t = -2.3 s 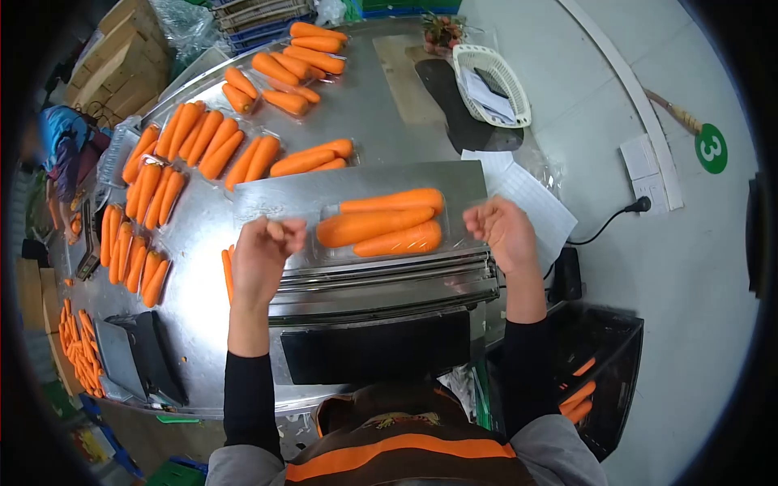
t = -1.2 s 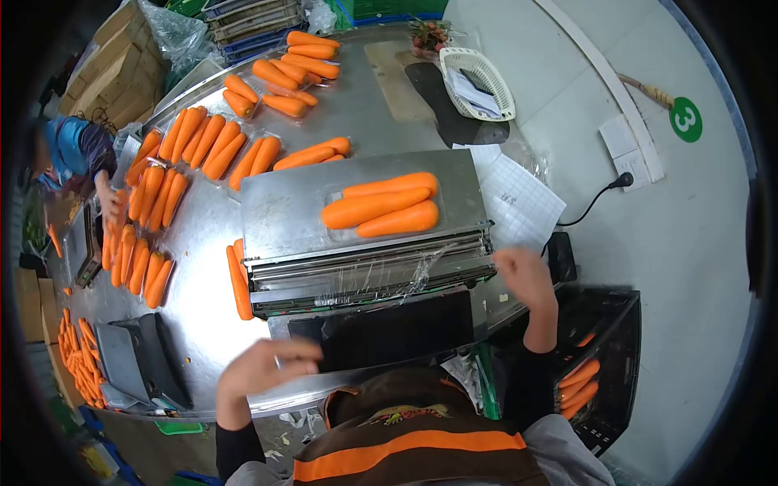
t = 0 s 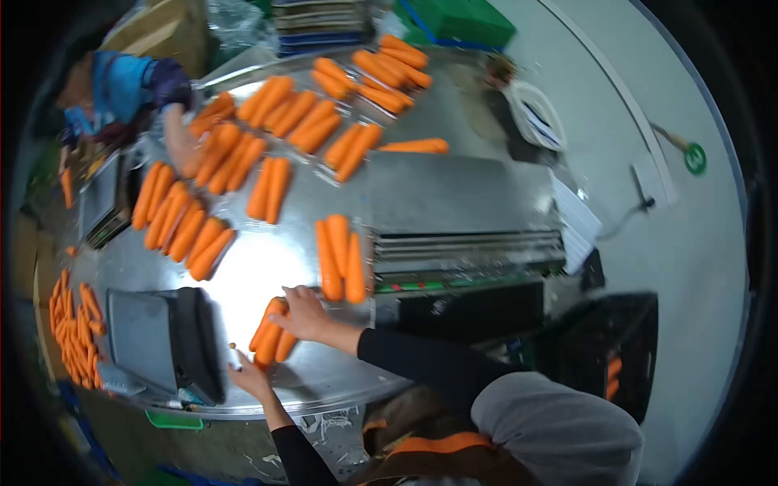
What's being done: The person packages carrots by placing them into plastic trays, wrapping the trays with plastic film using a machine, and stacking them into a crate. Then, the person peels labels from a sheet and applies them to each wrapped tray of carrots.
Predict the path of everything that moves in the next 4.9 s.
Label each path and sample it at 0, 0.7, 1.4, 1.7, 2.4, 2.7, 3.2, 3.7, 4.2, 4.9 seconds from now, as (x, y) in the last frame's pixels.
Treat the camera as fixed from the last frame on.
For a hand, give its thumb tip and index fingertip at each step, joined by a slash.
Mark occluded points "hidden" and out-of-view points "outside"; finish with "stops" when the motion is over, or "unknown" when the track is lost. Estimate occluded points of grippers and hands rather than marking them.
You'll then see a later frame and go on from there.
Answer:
steel wrapping machine lid: (462, 194) (465, 198) (475, 193) (487, 128) (465, 122) stops
yellow roll of plastic film: hidden hidden hidden (501, 200) (474, 198) (461, 199) (462, 200) (462, 200) (462, 200) hidden
scrap of clear plastic film: (480, 276) (480, 276) (480, 276) (480, 276) (480, 276) (480, 276) (472, 310) (463, 342) (441, 325) hidden
left hand: (241, 350)/(233, 358) (366, 222)/(364, 220) (388, 218)/(383, 210) (394, 109)/(391, 113) (407, 194)/(415, 174) (430, 204)/(417, 203) (450, 213)/(451, 214) (461, 358)/(462, 351) (464, 344)/(461, 351) (350, 250)/(343, 259)
right hand: (274, 319)/(287, 297) (562, 221)/(556, 228) (563, 232)/(559, 231) (563, 213)/(562, 211) (494, 216)/(480, 173) (485, 208)/(483, 176) (524, 225)/(524, 222) (498, 346)/(494, 346) (510, 333)/(496, 333) (500, 241)/(503, 222)

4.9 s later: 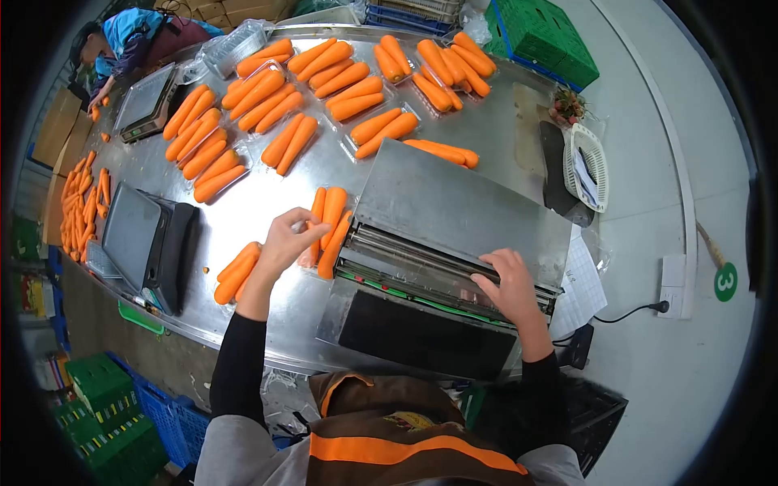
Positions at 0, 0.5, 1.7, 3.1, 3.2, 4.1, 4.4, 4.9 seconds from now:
clear tray of three carrots: (238, 273) (238, 273) (246, 274) (485, 231) (485, 231) (483, 236) (481, 231) (448, 338)
left hand: (323, 225)/(315, 230) (337, 222)/(327, 227) (216, 298)/(221, 296) (414, 263)/(395, 264) (412, 257)/(397, 270) (452, 192)/(444, 201) (429, 205)/(416, 214) (395, 301)/(384, 311)
right hand: (480, 278)/(491, 260) (470, 280)/(485, 261) (277, 259)/(280, 259) (519, 299)/(521, 310) (523, 302)/(521, 315) (533, 223)/(523, 249) (538, 241)/(522, 252) (515, 352)/(497, 361)

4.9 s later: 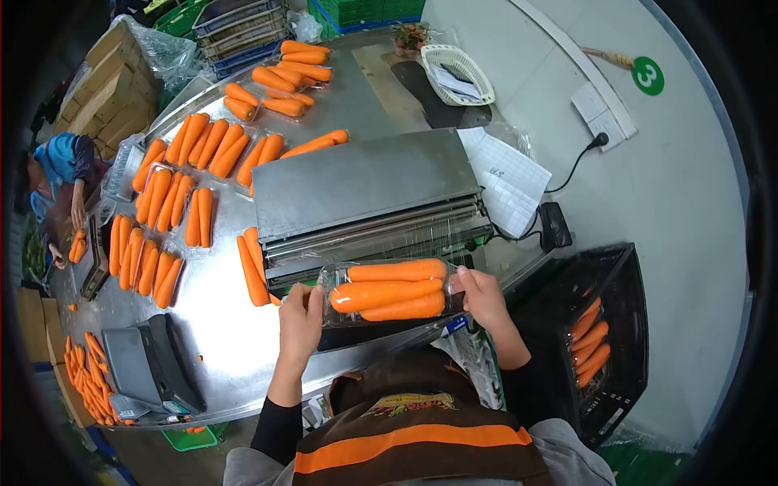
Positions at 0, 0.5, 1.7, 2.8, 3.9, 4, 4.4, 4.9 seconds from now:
clear tray of three carrots: (389, 290) (402, 316) (631, 380) hidden hidden hidden hidden hidden
clear tray of three long carrots: (253, 267) (253, 267) (253, 267) (253, 267) (223, 278) (198, 264) (345, 181) (361, 186)
left hand: (318, 286)/(319, 299) (352, 288)/(343, 297) (636, 343)/(634, 359) (440, 323)/(438, 322) (215, 321)/(220, 327) (182, 309)/(187, 314) (288, 195)/(285, 196) (297, 243)/(287, 253)
right hand: (462, 267)/(454, 285) (467, 310)/(456, 315) (631, 407)/(625, 399) (638, 334)/(637, 326) (233, 242)/(239, 233) (229, 223)/(232, 214) (402, 177)/(404, 170) (452, 212)/(461, 215)

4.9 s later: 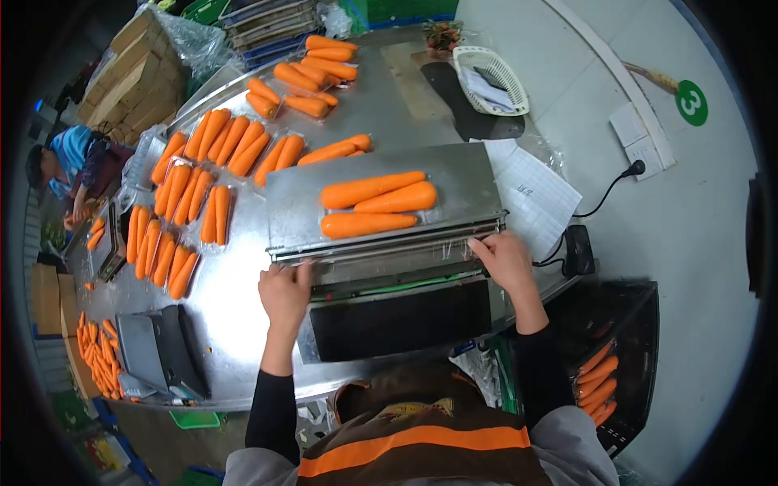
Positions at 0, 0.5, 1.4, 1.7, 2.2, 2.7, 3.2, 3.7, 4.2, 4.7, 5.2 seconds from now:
clear tray of three long carrots: (377, 204) (377, 204) (377, 207) (388, 253) (393, 337) (391, 398) (476, 441) (557, 388) hidden hidden hidden
left hand: (306, 258)/(296, 267) (225, 204)/(236, 219) (319, 213)/(325, 226) (307, 252)/(314, 259) (327, 313)/(324, 316) (366, 347)/(374, 348) (488, 405)/(501, 414) (505, 325)/(506, 323) (257, 333)/(262, 330) (126, 269)/(127, 274) (116, 245)/(123, 249)
right hand: (470, 239)/(480, 241) (494, 145)/(491, 163) (443, 185)/(447, 194) (472, 231)/(467, 243) (471, 326)/(469, 335) (431, 402)/(418, 384) (510, 447)/(520, 427) (579, 390)/(571, 393) (610, 353)/(614, 341) (174, 224)/(179, 224) (145, 210)/(151, 212)

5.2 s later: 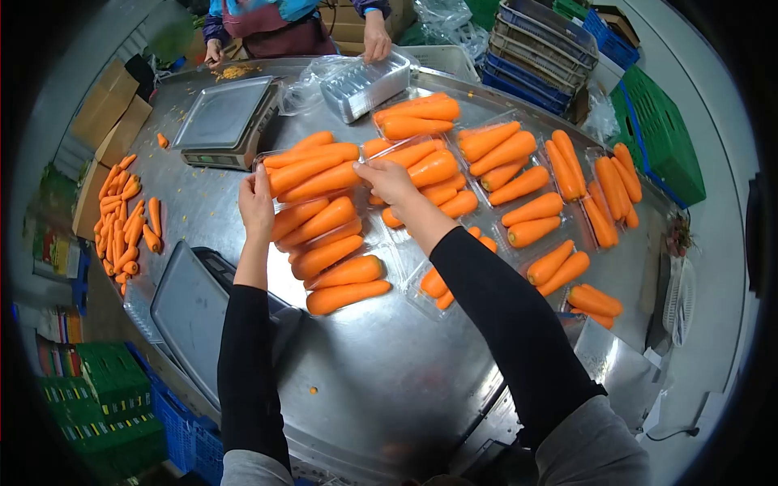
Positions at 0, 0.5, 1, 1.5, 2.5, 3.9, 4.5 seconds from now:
clear tray of three carrots: (314, 173) (386, 215) (481, 263) (628, 405) stops
row of overlapping carrot trays: (325, 243) (325, 243) (325, 243) (325, 243) (315, 227) (395, 376) (386, 371)
left hand: (262, 166)/(264, 175) (324, 214)/(320, 222) (394, 276)/(395, 273) (623, 394)/(610, 382) (306, 130)/(303, 146) (373, 291)/(364, 282) (565, 433)/(549, 432)
right hand: (358, 165)/(361, 174) (432, 218)/(433, 218) (534, 277)/(530, 248) (631, 419)/(636, 402) (371, 306)/(368, 307) (420, 484)/(410, 480) (628, 444)/(623, 446)

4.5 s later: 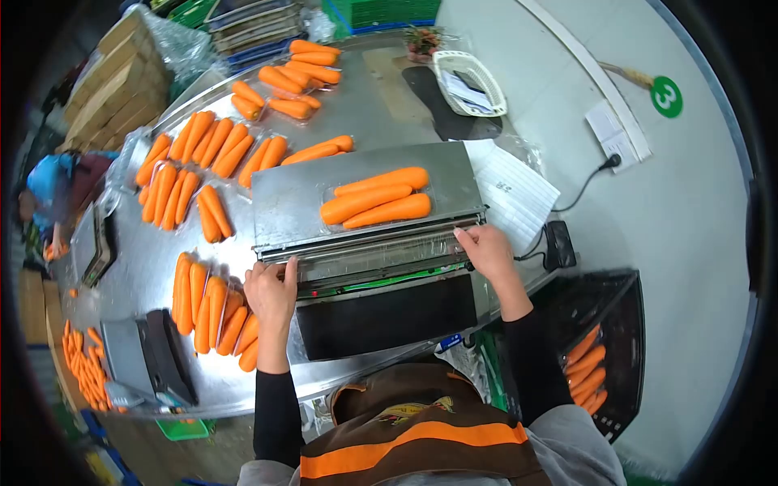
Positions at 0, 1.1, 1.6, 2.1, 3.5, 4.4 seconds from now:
clear tray of three carrots: (376, 199) (376, 199) (370, 201) (369, 199) (384, 446) (570, 427)
left hand: (291, 261)/(281, 270) (236, 206)/(239, 218) (310, 182)/(312, 188) (300, 201)/(308, 219) (343, 377)/(365, 385) (440, 353)/(440, 353)
right hand: (462, 230)/(470, 238) (486, 162)/(487, 176) (420, 155)/(423, 175) (440, 179)/(438, 190) (399, 422)/(391, 418) (583, 427)/(579, 427)

